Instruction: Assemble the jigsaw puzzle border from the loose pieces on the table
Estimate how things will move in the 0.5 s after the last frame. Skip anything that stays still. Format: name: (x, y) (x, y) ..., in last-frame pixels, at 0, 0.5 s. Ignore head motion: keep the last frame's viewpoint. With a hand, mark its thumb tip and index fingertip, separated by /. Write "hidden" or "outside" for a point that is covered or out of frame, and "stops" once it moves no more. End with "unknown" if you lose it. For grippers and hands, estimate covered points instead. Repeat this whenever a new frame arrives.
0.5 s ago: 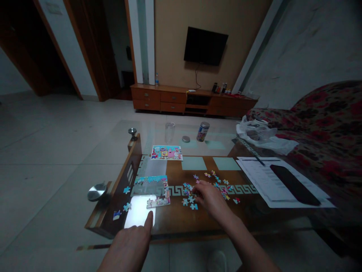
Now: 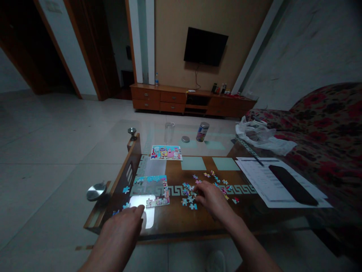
left hand: (132, 222)/(142, 217) (124, 210)/(131, 204)

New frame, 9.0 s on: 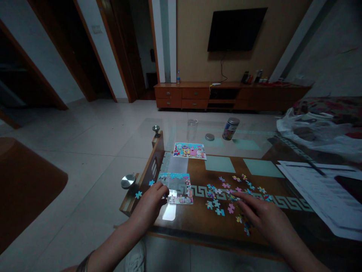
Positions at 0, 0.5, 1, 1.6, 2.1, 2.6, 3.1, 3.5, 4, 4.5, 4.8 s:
right hand: (240, 202)/(231, 194) (239, 203)/(231, 195) (240, 202)/(231, 195) (239, 203)/(231, 196) (239, 203)/(231, 196) (239, 203)/(231, 196) (240, 203)/(231, 196) (240, 203)/(231, 196) (241, 196)/(244, 208) (246, 194)/(252, 213) (249, 194)/(239, 187)

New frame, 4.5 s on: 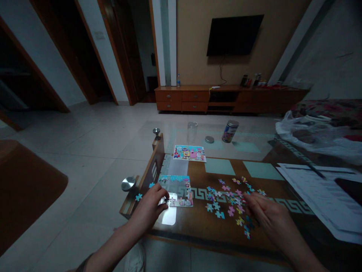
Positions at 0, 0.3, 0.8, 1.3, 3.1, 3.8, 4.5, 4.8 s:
right hand: (245, 197)/(251, 215) (248, 196)/(238, 189) (255, 196)/(245, 180) (257, 196)/(245, 181) (259, 203)/(247, 193) (232, 219)/(218, 210) (227, 221)/(214, 212) (224, 218)/(213, 210)

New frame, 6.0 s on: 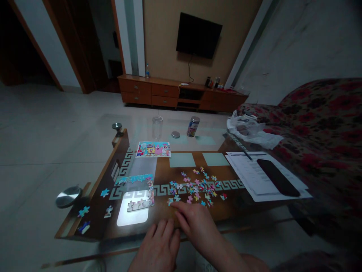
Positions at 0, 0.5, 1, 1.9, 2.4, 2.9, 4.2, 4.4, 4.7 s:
left hand: (170, 255)/(179, 230) (162, 256)/(178, 233) (163, 253)/(179, 231) (161, 253)/(178, 232) (163, 251)/(178, 231) (169, 254)/(179, 230) (170, 256)/(180, 229) (170, 255)/(180, 229) (172, 253)/(180, 229)
right hand: (179, 213)/(169, 210) (218, 189)/(212, 178) (207, 203)/(195, 190) (209, 205)/(196, 196) (208, 207)/(195, 196) (206, 217)/(190, 204) (185, 209)/(172, 191) (186, 209)/(172, 190) (179, 193)/(170, 190)

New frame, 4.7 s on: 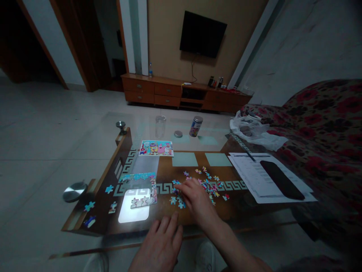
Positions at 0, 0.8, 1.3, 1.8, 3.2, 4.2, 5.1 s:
blue and purple puzzle piece: (176, 187) (177, 190) (173, 191) (162, 205) (128, 202) (176, 216) hidden
left hand: (174, 251)/(182, 227) (178, 244)/(181, 227) (160, 222)/(174, 211) (153, 209)/(160, 208) (120, 202)/(124, 204) (169, 213)/(175, 217) (194, 220)/(202, 221)
right hand: (182, 192)/(173, 189) (179, 191)/(178, 193) (174, 190)/(171, 190) (164, 202)/(159, 191) (163, 197)/(158, 195) (229, 176)/(223, 174) unknown

